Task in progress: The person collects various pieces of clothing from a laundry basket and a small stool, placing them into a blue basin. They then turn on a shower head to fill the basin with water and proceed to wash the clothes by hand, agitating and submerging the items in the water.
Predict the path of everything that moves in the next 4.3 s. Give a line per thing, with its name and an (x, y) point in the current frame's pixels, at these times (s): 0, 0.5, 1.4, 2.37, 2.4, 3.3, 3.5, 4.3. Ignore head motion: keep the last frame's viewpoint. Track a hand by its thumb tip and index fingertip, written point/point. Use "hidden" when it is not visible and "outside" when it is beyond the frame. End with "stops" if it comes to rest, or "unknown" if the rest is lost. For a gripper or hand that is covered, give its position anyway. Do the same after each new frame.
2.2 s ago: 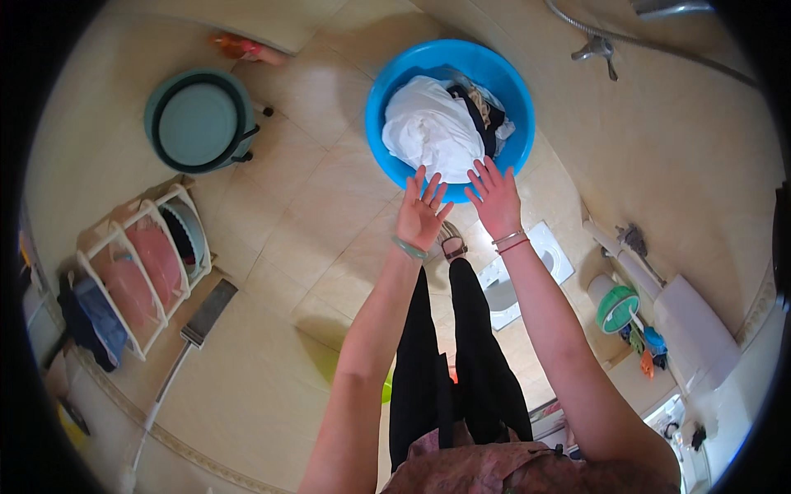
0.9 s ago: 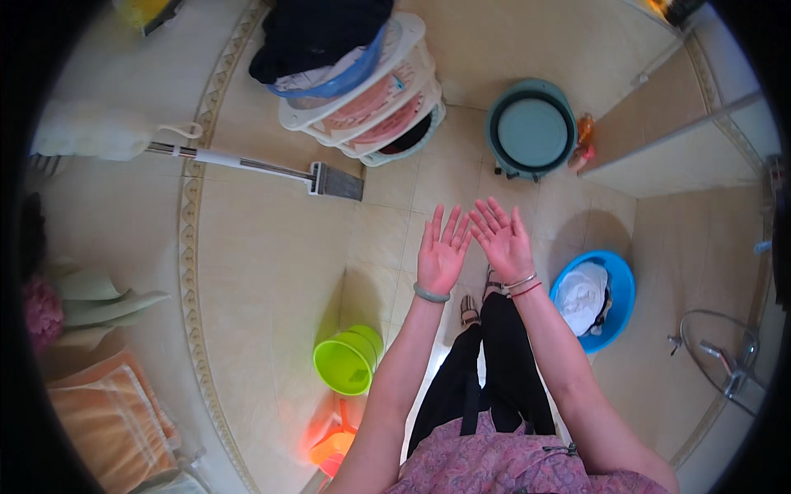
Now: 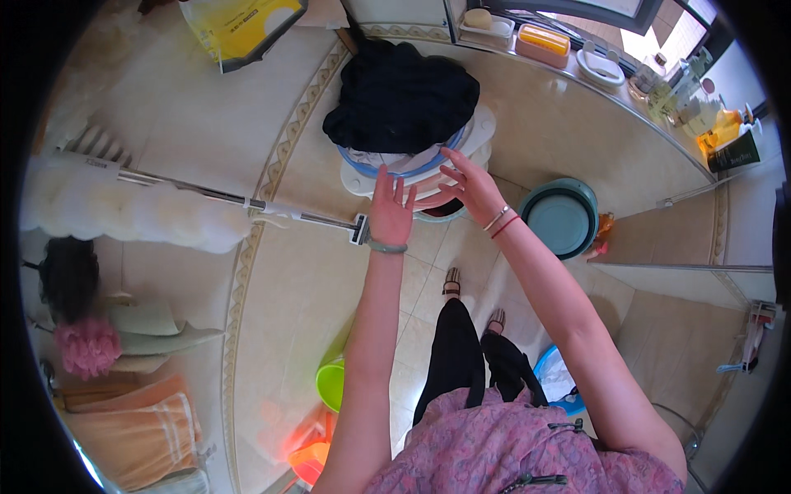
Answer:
navy blue shorts: (403, 106) (403, 106) (513, 168) (558, 393) (558, 395) (587, 367) stops
left hand: (380, 180)/(383, 165) (367, 148)/(363, 141) (538, 188)/(538, 152) (581, 388)/(583, 379) (581, 389)/(584, 379) (610, 375)/(607, 386) (608, 354)/(609, 365) (486, 193)/(509, 186)
right hand: (455, 154)/(443, 150) (432, 136)/(431, 133) (582, 220)/(569, 209) (584, 422)/(586, 419) (583, 422)/(584, 420) (586, 434)/(593, 413) (596, 415)/(602, 392) (570, 236)/(550, 212)

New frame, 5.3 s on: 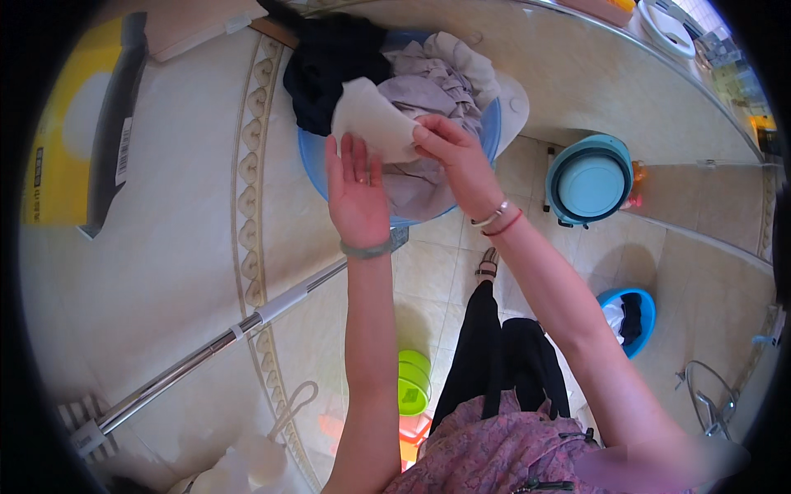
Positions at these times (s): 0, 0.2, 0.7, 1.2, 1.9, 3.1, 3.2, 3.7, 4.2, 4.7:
small white cloth: (373, 121) (384, 125) (535, 192) (595, 272) (596, 341) (607, 343) stops
left hand: (330, 158)/(334, 136) (350, 163)/(362, 134) (573, 198)/(565, 175) (628, 275)/(625, 277) (636, 353)/(631, 352) (647, 306)/(651, 311) (644, 294)/(650, 297) (530, 207)/(547, 186) (333, 150)/(346, 122) (325, 153)/(337, 133)
right hand: (419, 131)/(410, 127) (475, 132)/(447, 124) (620, 224)/(599, 214) (643, 306)/(635, 296) (622, 368)/(622, 363) (653, 361)/(656, 335) (660, 347)/(661, 321) (619, 213)/(593, 190) (430, 91)/(395, 86) (381, 111)/(377, 75)

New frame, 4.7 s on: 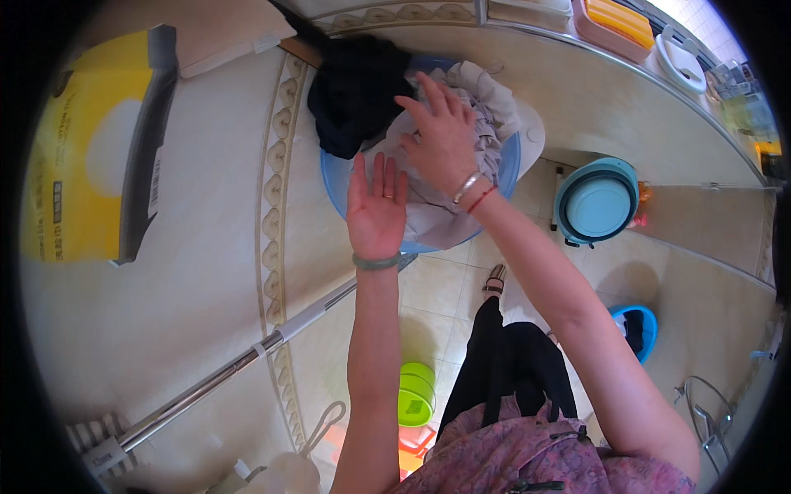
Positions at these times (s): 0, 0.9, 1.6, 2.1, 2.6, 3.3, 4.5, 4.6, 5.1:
light grey drawstring trousers: (433, 173) (403, 169) (529, 244) (592, 307) (612, 339) (615, 359) (609, 360) (612, 360) (620, 350)
left hand: (351, 177)/(362, 156) (388, 209)/(374, 186) (550, 341)/(509, 271) (620, 319)/(623, 311) (655, 348)/(654, 343) (663, 361)/(660, 367) (642, 363)/(637, 360) (646, 369)/(638, 357) (646, 377)/(640, 372)
right hand: (408, 137)/(405, 100) (428, 229)/(418, 198) (582, 246)/(569, 216) (629, 334)/(629, 314) (623, 389)/(617, 375) (627, 412)/(628, 405) (630, 412)/(636, 402) (628, 411)/(634, 403) (628, 400)/(623, 392)

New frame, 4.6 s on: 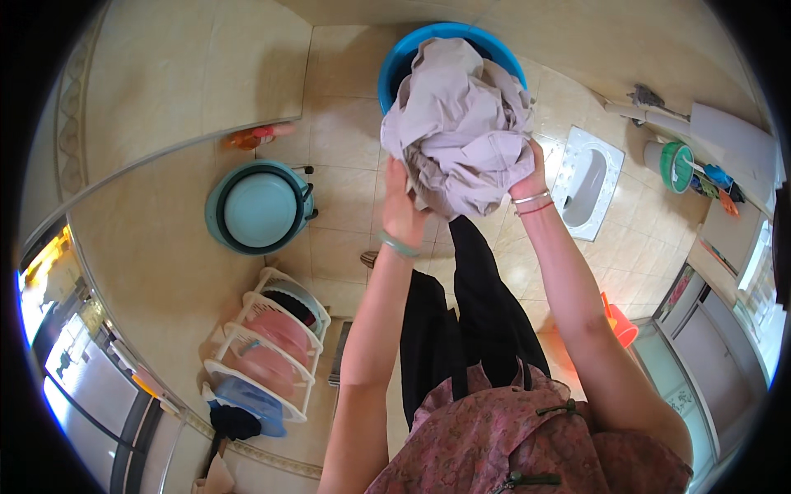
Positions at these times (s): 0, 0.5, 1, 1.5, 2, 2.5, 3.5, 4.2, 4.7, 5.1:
light grey drawstring trousers: (457, 130) (462, 97) stops
bundle of white, taupe and black clothes: (231, 416) (231, 416) (231, 416) (231, 416) (231, 416) (231, 416) (234, 420) (237, 418) (237, 455) (213, 484)
left hand: (396, 162)/(396, 154) (422, 145)/(433, 133) (325, 201)/(351, 164) (230, 364)/(217, 342) (255, 439)/(243, 428) (261, 418)/(261, 409) (253, 411)/(252, 406) (244, 424)/(241, 419) (270, 459)/(263, 451) (241, 491)/outside
right hand: (529, 136)/(510, 126) (519, 115)/(511, 112) (475, 142)/(415, 133) (234, 294)/(218, 309) (221, 410)/(230, 413) (233, 400)/(241, 385) (249, 405)/(242, 381) (237, 405)/(241, 399) (232, 453)/(237, 450) (219, 467)/(208, 456)

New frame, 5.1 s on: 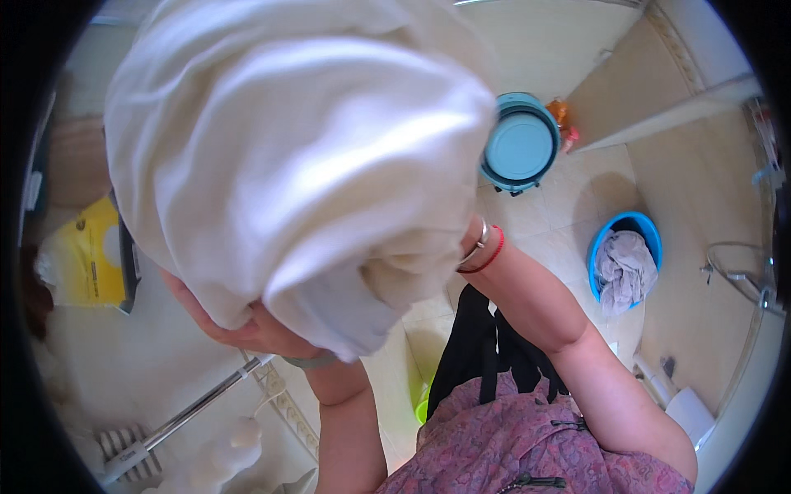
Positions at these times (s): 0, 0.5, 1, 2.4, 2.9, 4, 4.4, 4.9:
bundle of white, taupe and black clothes: (303, 167) (637, 200) (660, 291) (640, 274) (627, 262) stops
left hand: (279, 265)/(189, 250) (705, 273)/(726, 222) (707, 291)/(704, 288) (696, 296)/(702, 293) (672, 287)/(666, 280) (580, 233)/(590, 234) (468, 218)/(479, 213) (410, 213)/(418, 208)
right hand: (397, 187)/(369, 142) (670, 262)/(661, 233) (679, 331)/(679, 313) (663, 314)/(663, 312) (657, 320)/(650, 304) unknown

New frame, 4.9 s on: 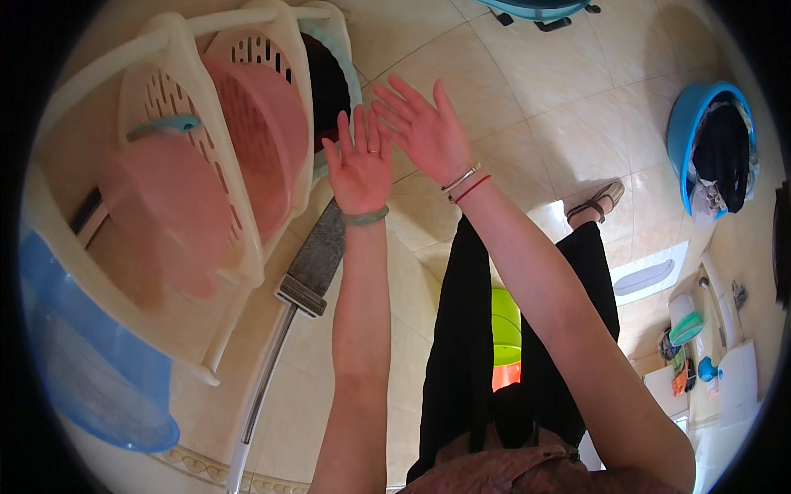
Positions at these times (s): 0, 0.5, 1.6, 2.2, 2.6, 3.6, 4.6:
black and red clothes: (325, 89) (325, 89) (348, 84) (348, 89) (350, 122) (347, 118) (393, 140)
pale green basin: (336, 86) (334, 86) (356, 96) (354, 98) (349, 76) (358, 83) (358, 83)
left hand: (323, 139)/(341, 112) (317, 138)/(329, 119) (354, 100)/(329, 117) (334, 111)/(339, 107) (338, 162)/(338, 154) (362, 150)/(368, 133) (314, 146)/(340, 126)
right hand: (444, 79)/(388, 80) (375, 80)/(362, 85) (377, 105)/(384, 90) (378, 92)/(373, 88) (376, 93)/(368, 90) (343, 161)/(377, 108) (443, 199)/(431, 161)

